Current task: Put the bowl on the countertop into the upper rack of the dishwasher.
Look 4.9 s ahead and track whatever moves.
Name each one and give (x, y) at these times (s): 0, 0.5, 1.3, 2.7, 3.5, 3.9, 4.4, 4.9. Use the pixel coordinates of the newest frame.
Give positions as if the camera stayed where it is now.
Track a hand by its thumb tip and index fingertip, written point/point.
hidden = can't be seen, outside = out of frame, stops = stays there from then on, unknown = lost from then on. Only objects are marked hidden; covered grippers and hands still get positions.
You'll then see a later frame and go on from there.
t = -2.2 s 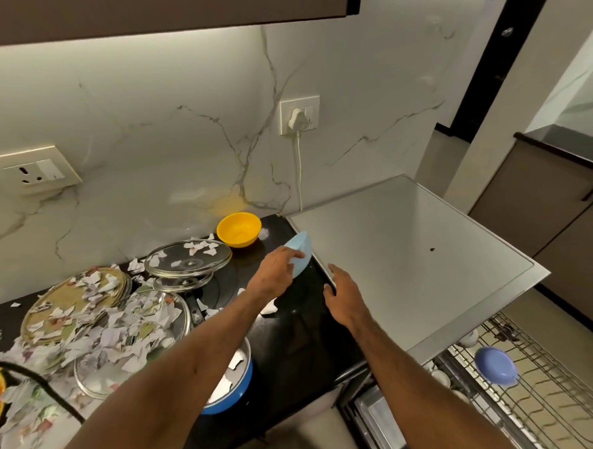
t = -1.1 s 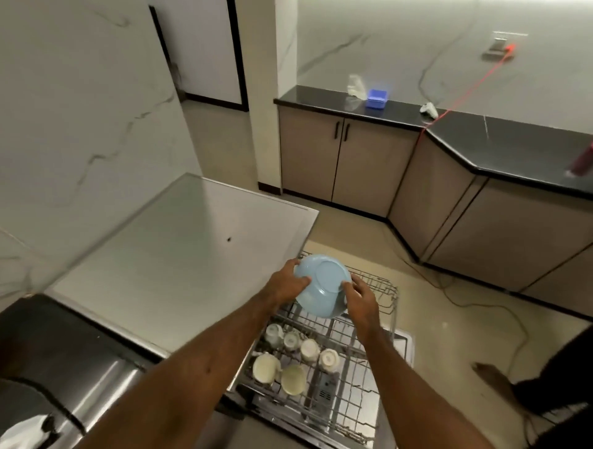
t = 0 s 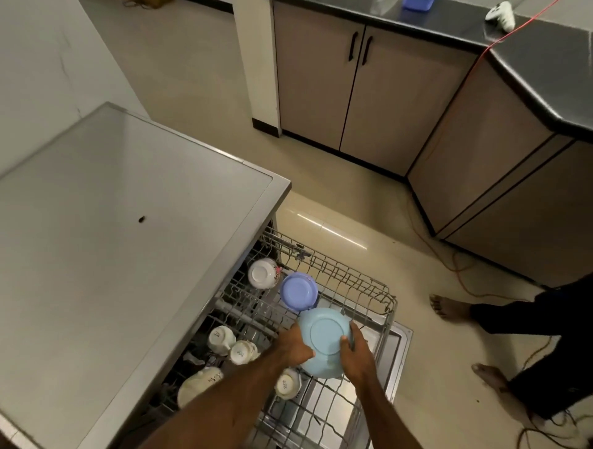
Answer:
yellow bowl: outside outside outside outside outside outside outside (52, 388)
left hand: (315, 357)/(308, 331) (315, 358)/(300, 331) (260, 343)/(255, 309) outside outside outside outside outside
right hand: (344, 339)/(349, 324) (331, 344)/(345, 326) (265, 332)/(267, 304) outside outside outside outside (49, 418)/(60, 413)

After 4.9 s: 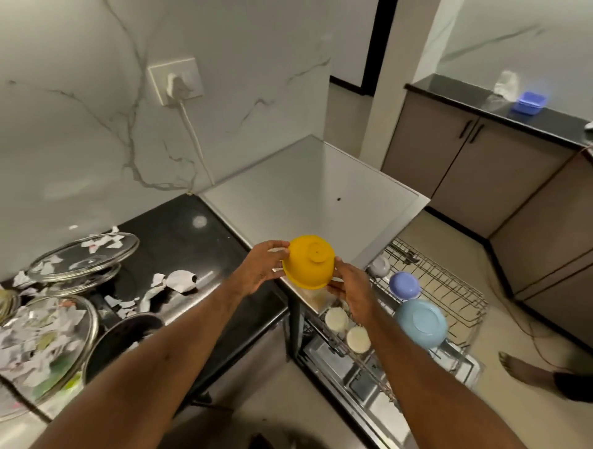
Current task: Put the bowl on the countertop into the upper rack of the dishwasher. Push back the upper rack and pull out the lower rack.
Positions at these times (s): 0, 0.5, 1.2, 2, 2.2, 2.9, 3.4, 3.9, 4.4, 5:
yellow bowl: (309, 262) (394, 304) (423, 284) (431, 279) (431, 282) (389, 294) (398, 293) stops
left hand: (294, 253)/(294, 248) (404, 300)/(382, 307) (434, 299)/(407, 274) (452, 298)/(421, 279) (447, 304)/(427, 295) (399, 309)/(393, 309) (414, 320)/(395, 307) (452, 363)/(419, 335) (448, 391)/(422, 352) (407, 352)/(401, 338)
right hand: (339, 260)/(333, 265) (430, 314)/(427, 302) (441, 283)/(442, 265) (440, 279)/(428, 266) (440, 280)/(426, 272) (392, 292)/(385, 287) (405, 305)/(393, 286) (452, 350)/(430, 335) (466, 360)/(449, 354) (428, 322)/(424, 322)

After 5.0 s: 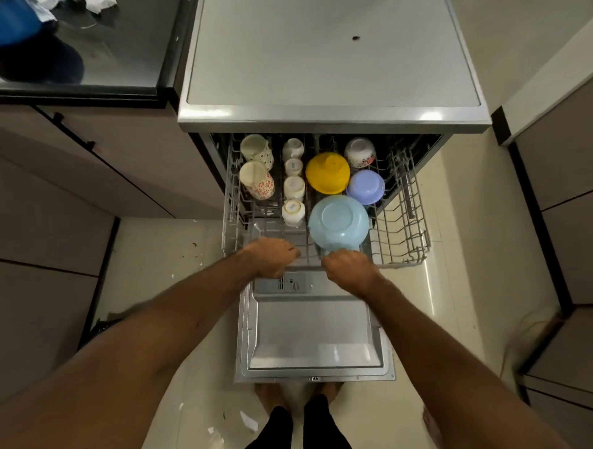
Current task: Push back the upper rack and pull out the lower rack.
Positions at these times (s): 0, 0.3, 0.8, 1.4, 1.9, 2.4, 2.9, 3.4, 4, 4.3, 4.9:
lower dishwasher rack: hidden hidden (316, 191) (316, 191) (318, 197) (318, 207) (315, 228) (315, 245) (315, 253) (313, 248) (313, 248)
left hand: (281, 266)/(292, 253) (276, 213)/(279, 209) (289, 175)/(291, 172) (299, 174)/(300, 169) (296, 180)/(302, 170) (299, 182)/(301, 171) (293, 266)/(309, 238) (302, 330)/(311, 296) (303, 346)/(312, 308) (302, 323)/(311, 288) (269, 283)/(247, 224)
right hand: (333, 264)/(332, 262) (332, 214)/(328, 211) (333, 176)/(327, 170) (329, 227)/(326, 208) (318, 223)/(320, 194) (322, 242)/(320, 218) (327, 291)/(322, 264) (331, 326)/(324, 297) (331, 339)/(324, 307) (324, 318)/(330, 287) (297, 271)/(317, 220)

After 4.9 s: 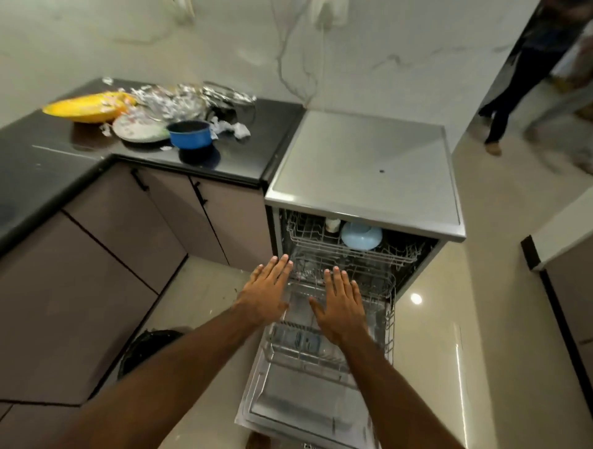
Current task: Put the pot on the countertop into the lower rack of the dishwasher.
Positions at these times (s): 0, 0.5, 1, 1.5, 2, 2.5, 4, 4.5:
blue pot with black handle: (190, 134) (190, 134) (190, 134) (190, 134) (190, 134) (189, 133) (200, 99) (197, 99)
left hand: (292, 300)/(288, 259) (197, 262)/(181, 214) (103, 226)/(91, 179) (113, 186)/(110, 146) (147, 145)/(148, 117) (156, 136)/(165, 122) (178, 65)/(185, 89) (178, 71)/(176, 95)
right hand: (311, 294)/(331, 268) (247, 251)/(265, 217) (158, 212)/(181, 182) (167, 179)/(188, 152) (186, 141)/(197, 115) (188, 137)/(194, 134) (171, 93)/(171, 88) (159, 78)/(169, 98)

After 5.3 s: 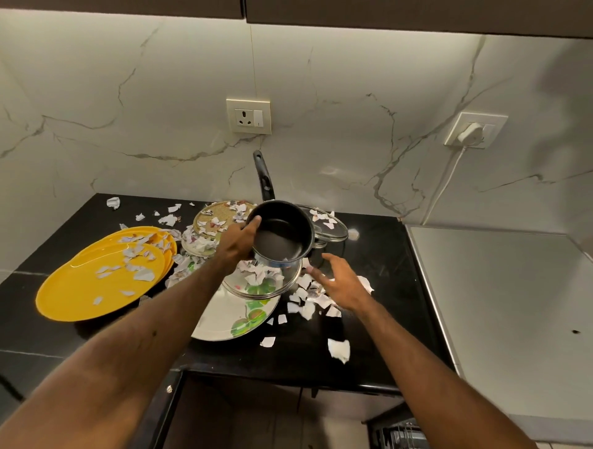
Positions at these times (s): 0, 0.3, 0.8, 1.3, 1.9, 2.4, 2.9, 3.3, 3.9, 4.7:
blue pot with black handle: (280, 233) (335, 263) (445, 303) outside outside outside outside outside outside outside
left hand: (261, 219)/(261, 236) (323, 252)/(315, 265) (434, 292)/(427, 299) outside/(568, 405) outside outside outside outside outside outside
right hand: (313, 264)/(323, 256) (370, 247)/(345, 255) (495, 315)/(446, 298) outside outside outside outside outside outside outside

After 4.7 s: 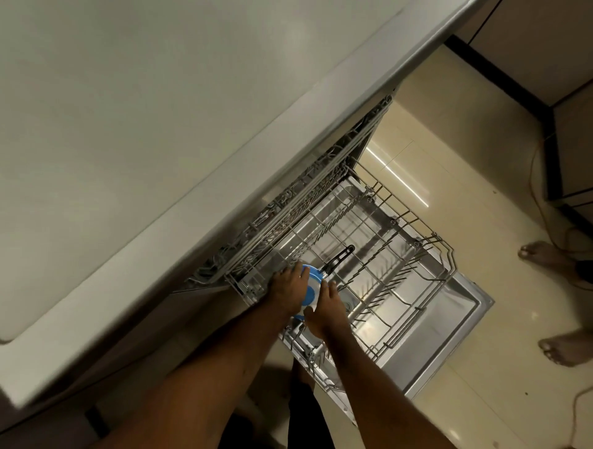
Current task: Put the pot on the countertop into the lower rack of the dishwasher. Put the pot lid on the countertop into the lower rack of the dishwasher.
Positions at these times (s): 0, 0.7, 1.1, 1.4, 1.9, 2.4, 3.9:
left hand: (297, 302)/(304, 260) (353, 264)/(405, 170) (129, 241)/outside outside unknown
right hand: (298, 308)/(320, 280) (373, 218)/(453, 145) (54, 117)/outside unknown

